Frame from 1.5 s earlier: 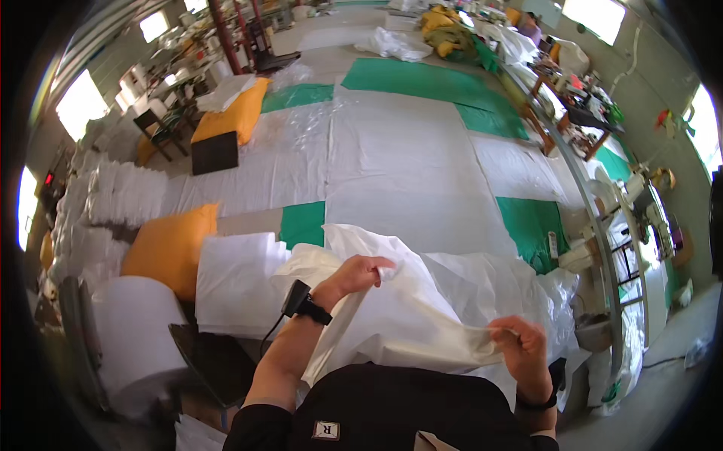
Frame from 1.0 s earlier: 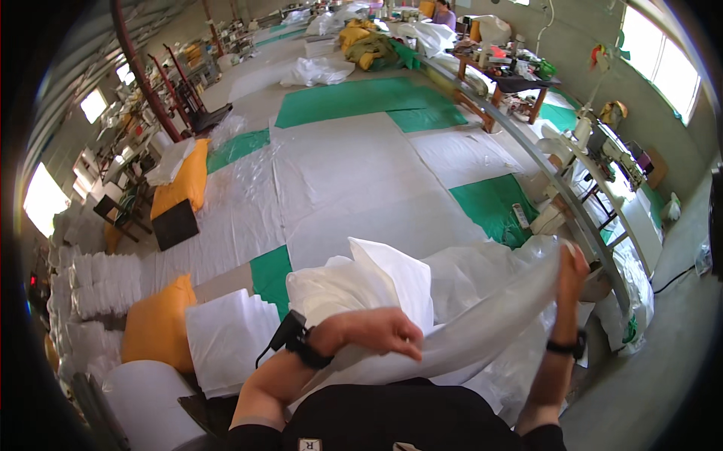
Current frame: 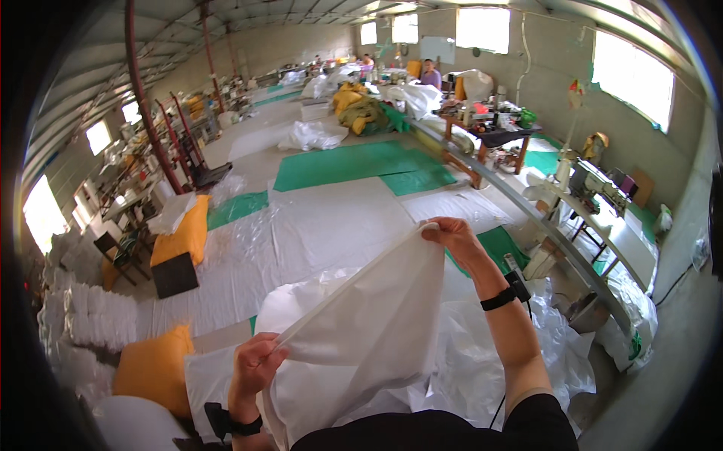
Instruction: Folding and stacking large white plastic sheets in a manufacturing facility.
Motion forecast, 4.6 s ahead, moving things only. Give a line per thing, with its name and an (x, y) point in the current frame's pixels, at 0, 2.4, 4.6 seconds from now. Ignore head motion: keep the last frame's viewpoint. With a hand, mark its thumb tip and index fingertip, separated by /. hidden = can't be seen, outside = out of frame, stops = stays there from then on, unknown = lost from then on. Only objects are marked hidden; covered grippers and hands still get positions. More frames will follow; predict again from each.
large white plastic sheet: (356, 338) (353, 329) (270, 231)
left hand: (285, 349)/(282, 350) (175, 349)/(175, 340) (196, 374)/(197, 364)
right hand: (426, 229)/(424, 229) (488, 284)/(490, 282) (430, 278)/(417, 253)

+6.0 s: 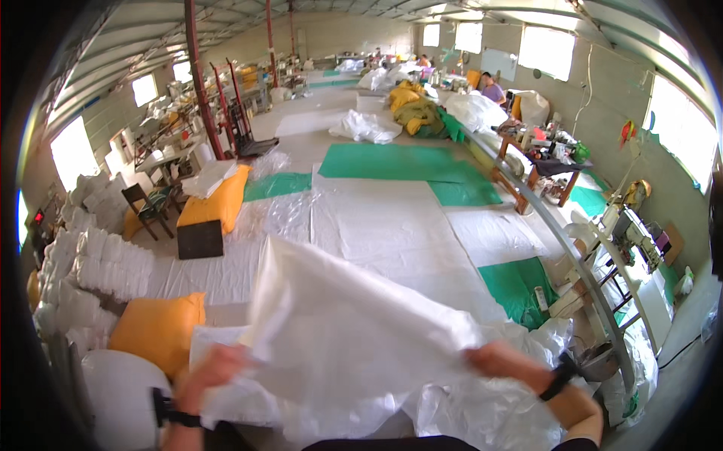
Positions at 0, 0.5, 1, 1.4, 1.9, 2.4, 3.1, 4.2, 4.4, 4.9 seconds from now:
large white plastic sheet: (345, 333) (379, 327) (462, 343) (446, 344) (443, 337) (440, 335) (440, 369) (400, 386) (400, 386) (414, 376)
left hand: (242, 351)/(242, 356) (373, 331)/(378, 335) (399, 386)/(408, 369) (395, 384)/(403, 372) (401, 385)/(403, 363) (406, 378)/(409, 357) (398, 409)/(409, 391) (315, 383)/(317, 371) (299, 375)/(295, 366) (341, 351)/(344, 344)
right hand: (474, 355)/(473, 350) (385, 381)/(385, 368) (410, 374)/(414, 365) (411, 379)/(413, 368) (418, 373)/(413, 366) (410, 368)/(410, 359) (503, 315)/(495, 314) (486, 374)/(488, 373) (497, 358)/(497, 357) (491, 356)/(510, 311)

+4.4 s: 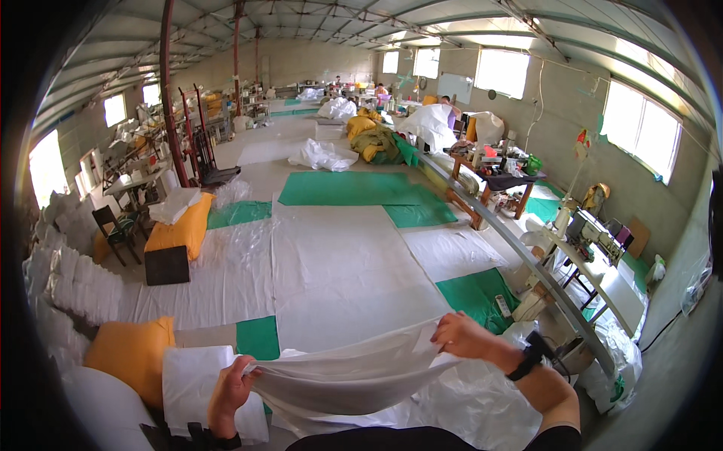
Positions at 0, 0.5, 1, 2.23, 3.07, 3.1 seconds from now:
large white plastic sheet: (350, 378) (358, 361) (362, 374) (386, 274) (362, 355) (360, 356)
left hand: (258, 371)/(253, 362) (293, 343)/(294, 337) (342, 363)/(339, 355) (357, 341)/(332, 316) (221, 366)/(220, 366) (224, 365)/(223, 365)
right hand: (442, 349)/(443, 349) (428, 339)/(437, 296) (369, 335)/(372, 326) (463, 156)/(478, 150) (549, 321)/(553, 318) (555, 320)/(558, 319)

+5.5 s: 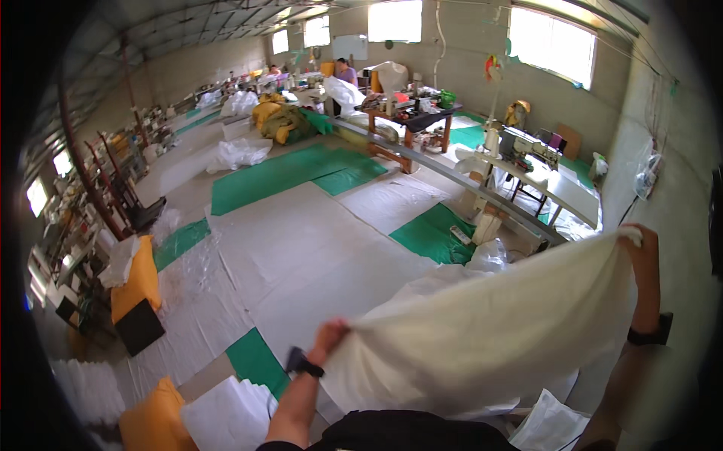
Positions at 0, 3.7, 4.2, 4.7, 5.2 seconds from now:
large white plastic sheet: (480, 333) (449, 284) (554, 434) (618, 439) hidden
left hand: (354, 332)/(353, 331) (318, 365)/(319, 359) (380, 391)/(380, 387) (596, 220)/(602, 213) (539, 438)/(542, 440)
right hand: (626, 248)/(627, 239) (590, 321)/(589, 317) unknown

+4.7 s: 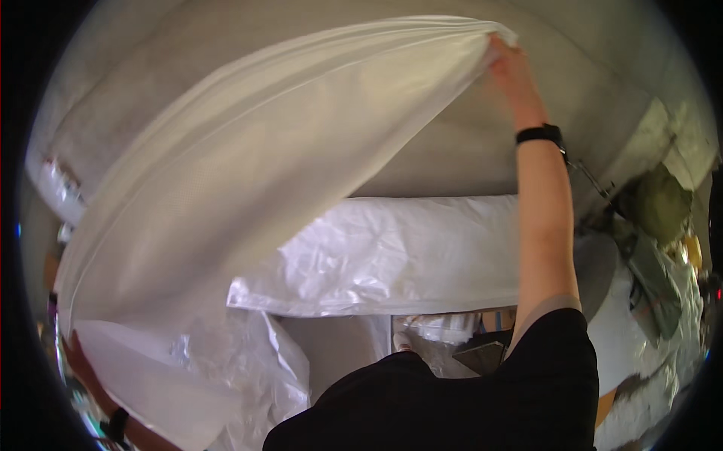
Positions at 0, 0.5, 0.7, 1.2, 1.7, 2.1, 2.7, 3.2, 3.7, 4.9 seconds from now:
large white plastic sheet: (243, 186) (440, 234) (416, 246) (372, 269) (350, 254) (336, 262) (285, 258) (247, 271) stops
large white plastic sheet: hidden hidden hidden hidden hidden hidden (251, 371) (265, 363) (269, 370) outside
left hand: (74, 345)/(68, 336) (261, 298)/(261, 291) (298, 302)/(300, 298) (308, 316)/(308, 300) (303, 316)/(288, 316) (270, 307)/(266, 309) (294, 376)/(288, 375) (287, 382)/(286, 390) (302, 378)/(304, 379) unknown
right hand: (487, 44)/(481, 38) (578, 261)/(578, 257) (556, 279)/(563, 272) (467, 235)/(473, 226) (478, 229)/(481, 222) (422, 294)/(412, 281) (409, 273)/(412, 250) (428, 266)/(426, 252) (426, 252)/(427, 249) outside

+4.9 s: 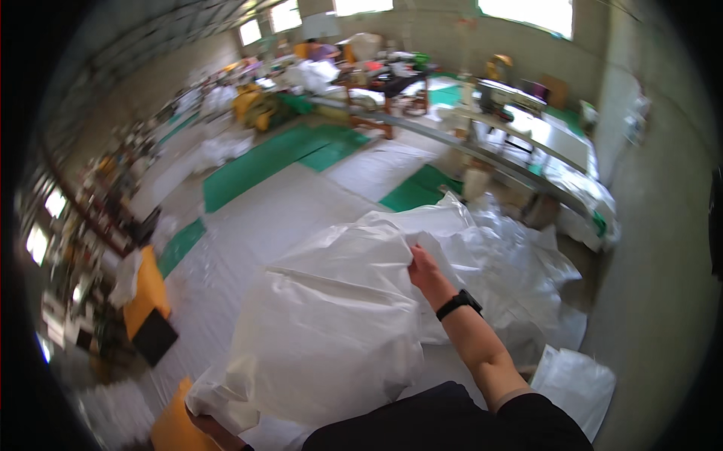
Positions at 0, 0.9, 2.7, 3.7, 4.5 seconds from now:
large white plastic sheet: (333, 316) (288, 317) (420, 271) (330, 247) (241, 280)
right hand: (402, 247)/(401, 238) (314, 263)/(302, 258) (465, 164)/(462, 161) (462, 133)/(459, 130) (299, 99)/(313, 105)

